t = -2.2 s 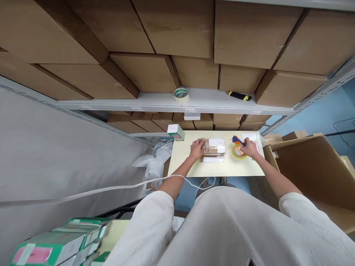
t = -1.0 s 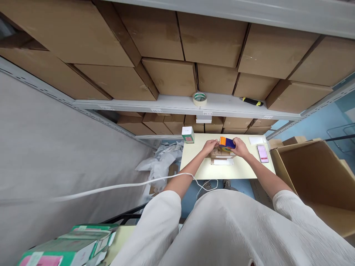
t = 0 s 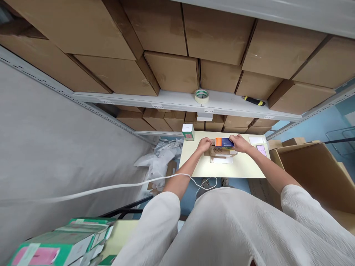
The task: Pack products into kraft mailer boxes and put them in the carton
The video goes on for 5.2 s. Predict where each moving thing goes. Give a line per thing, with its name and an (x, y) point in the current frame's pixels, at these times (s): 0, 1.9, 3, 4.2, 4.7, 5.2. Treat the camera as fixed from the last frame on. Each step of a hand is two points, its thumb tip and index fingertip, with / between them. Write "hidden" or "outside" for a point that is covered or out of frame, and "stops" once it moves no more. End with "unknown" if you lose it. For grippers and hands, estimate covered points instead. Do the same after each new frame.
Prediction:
orange and blue tape dispenser: (224, 143) (226, 144) (232, 144) (250, 146) (241, 145) (239, 144)
left hand: (210, 143)/(211, 143) (212, 146)/(209, 143) (217, 155)/(219, 140) stops
right hand: (231, 146)/(232, 143) (233, 145)/(234, 142) (237, 146)/(235, 141) (256, 148)/(252, 144) (244, 147)/(241, 143) (242, 146)/(239, 143)

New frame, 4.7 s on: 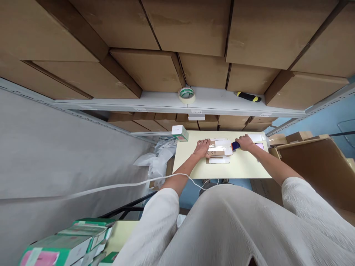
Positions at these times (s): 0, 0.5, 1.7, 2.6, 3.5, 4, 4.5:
small kraft mailer box: (219, 150) (219, 150) (220, 151) (218, 151) (216, 149) (216, 148) (215, 141)
orange and blue tape dispenser: (236, 146) (234, 145) (243, 149) (246, 151) stops
left hand: (210, 157)/(212, 140) (210, 157)/(212, 140) (211, 159)/(212, 141) (208, 145)/(207, 140) (205, 156)/(204, 152) (206, 147)/(200, 138) (202, 145)/(199, 139)
right hand: (240, 147)/(237, 143) (238, 146)/(236, 143) (243, 154)/(243, 150) (228, 146)/(230, 140) (227, 152)/(229, 149) (229, 142)/(230, 140) unknown

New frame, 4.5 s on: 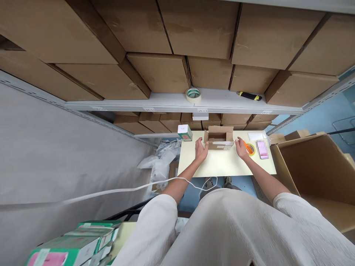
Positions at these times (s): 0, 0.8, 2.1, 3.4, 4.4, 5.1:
small kraft mailer box: (219, 138) (222, 139) (218, 136) (231, 150) hidden hidden
left hand: (207, 142)/(203, 137) (215, 146)/(214, 141) (211, 144)/(211, 136) (213, 224)/(203, 214) outside outside

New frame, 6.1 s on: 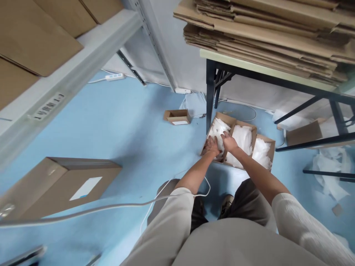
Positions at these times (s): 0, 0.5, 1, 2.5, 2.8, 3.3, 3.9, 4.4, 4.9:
crumpled white packing paper: (217, 136) (217, 135) (218, 142) (222, 130) (232, 123) (233, 113) (293, 70) hidden hidden
left hand: (221, 153)/(215, 137) (219, 147)/(216, 140) (215, 147)/(216, 143) (218, 135)/(223, 130) (226, 130)/(233, 126) (233, 128)/(242, 120) (295, 97)/(307, 89) unknown
right hand: (224, 141)/(220, 136) (220, 139)/(217, 134) (222, 145)/(216, 136) (227, 134)/(220, 128) (238, 132)/(229, 123) (246, 130)/(235, 118) (313, 110)/(286, 85) unknown

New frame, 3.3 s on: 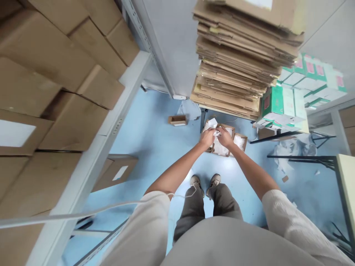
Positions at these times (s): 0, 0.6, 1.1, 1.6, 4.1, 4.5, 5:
crumpled white packing paper: (213, 129) (226, 126) (295, 139) outside outside outside outside
left hand: (212, 136)/(217, 132) (222, 136)/(228, 132) (276, 150)/(283, 148) outside outside outside outside
right hand: (219, 137)/(214, 130) (231, 136)/(225, 128) (280, 153)/(279, 141) outside outside outside outside

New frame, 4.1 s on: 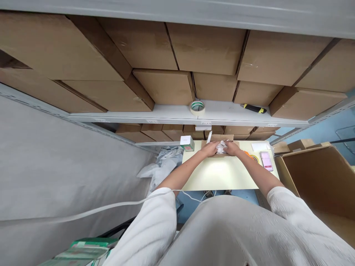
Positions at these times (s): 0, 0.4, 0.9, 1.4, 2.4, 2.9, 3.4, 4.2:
green and white product box: (187, 143) (187, 143) (187, 143) (187, 143) (188, 144) (188, 146) (193, 139) (222, 146)
left hand: (216, 149)/(221, 143) (210, 141)/(212, 138) (212, 150)/(217, 146) (210, 151)/(213, 149) (187, 148)/(190, 141) (188, 150)/(189, 143) (184, 142)/(187, 136) (211, 151)/(215, 140)
right hand: (224, 149)/(223, 144) (225, 146)/(223, 141) (226, 146)/(223, 143) (225, 147)/(222, 145) (202, 146)/(198, 145) (199, 148)/(196, 146) (197, 149)/(200, 141) (231, 152)/(231, 146)

